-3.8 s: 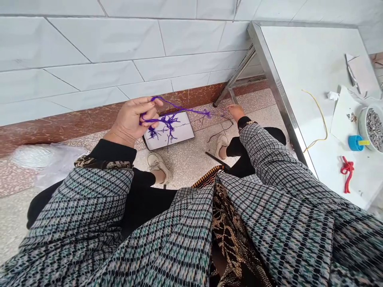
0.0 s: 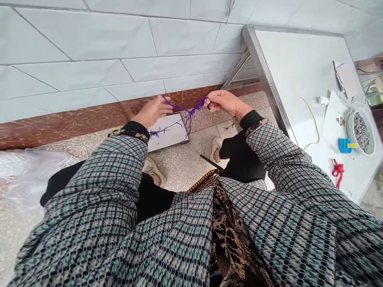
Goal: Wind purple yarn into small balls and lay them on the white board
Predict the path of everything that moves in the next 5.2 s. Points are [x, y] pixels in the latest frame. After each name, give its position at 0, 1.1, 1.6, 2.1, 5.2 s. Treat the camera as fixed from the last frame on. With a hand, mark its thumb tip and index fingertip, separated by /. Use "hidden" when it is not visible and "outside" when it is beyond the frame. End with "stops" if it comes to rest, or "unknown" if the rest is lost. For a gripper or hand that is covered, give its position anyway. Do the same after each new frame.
loose purple yarn: [193, 109] [211, 107] [211, 116] [213, 109] [207, 111]
right hand: [199, 95]/[206, 104] [240, 99]/[238, 102] [224, 92]/[223, 92] [222, 90]/[219, 89] unknown

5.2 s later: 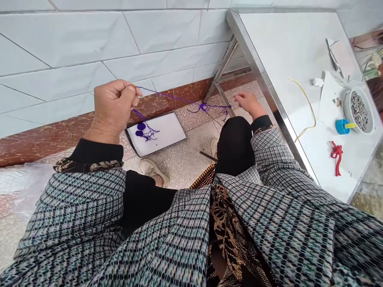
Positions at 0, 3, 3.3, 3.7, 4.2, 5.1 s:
loose purple yarn: [200, 106] [163, 140] [168, 144] [184, 130] [186, 126] [183, 118]
left hand: [132, 90]/[138, 97] [142, 150]/[137, 149] [146, 146]/[147, 142] [185, 133]/[187, 129] [183, 126]/[184, 128] [183, 123]/[182, 123]

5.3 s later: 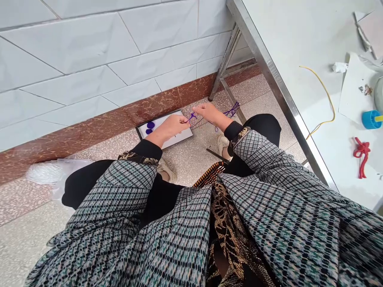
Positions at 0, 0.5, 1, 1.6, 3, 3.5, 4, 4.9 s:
loose purple yarn: [192, 117] [189, 119] [183, 114] [193, 101] [198, 116] [204, 122] [197, 120] [144, 93]
left hand: [189, 127]/[186, 129] [188, 131]/[185, 131] [187, 119]/[180, 119] [134, 115]/[132, 118] unknown
right hand: [191, 107]/[196, 115] [199, 103]/[197, 103] [184, 123]/[191, 127] [248, 87]/[244, 90] [275, 91]/[272, 84] [293, 46]/[279, 61] [228, 85]/[229, 96] [232, 96]/[243, 104]

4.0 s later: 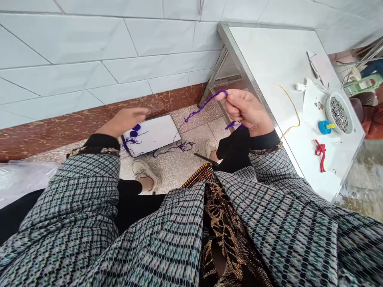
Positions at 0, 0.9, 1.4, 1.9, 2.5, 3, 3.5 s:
loose purple yarn: [189, 120] [134, 93] [145, 98] [158, 103] [158, 105] [170, 89] [185, 143]
right hand: [218, 91]/[218, 100] [220, 103]/[230, 111] unknown

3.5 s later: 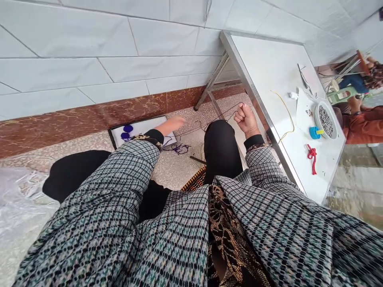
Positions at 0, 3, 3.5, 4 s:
loose purple yarn: [183, 146] [149, 116] [164, 104] [151, 136]
left hand: [188, 125]/[188, 123] [73, 44]/[68, 69] [103, 76]/[102, 78] unknown
right hand: [237, 95]/[240, 108] [206, 137]/[204, 134] [211, 116]/[211, 117] [197, 123]/[199, 124]

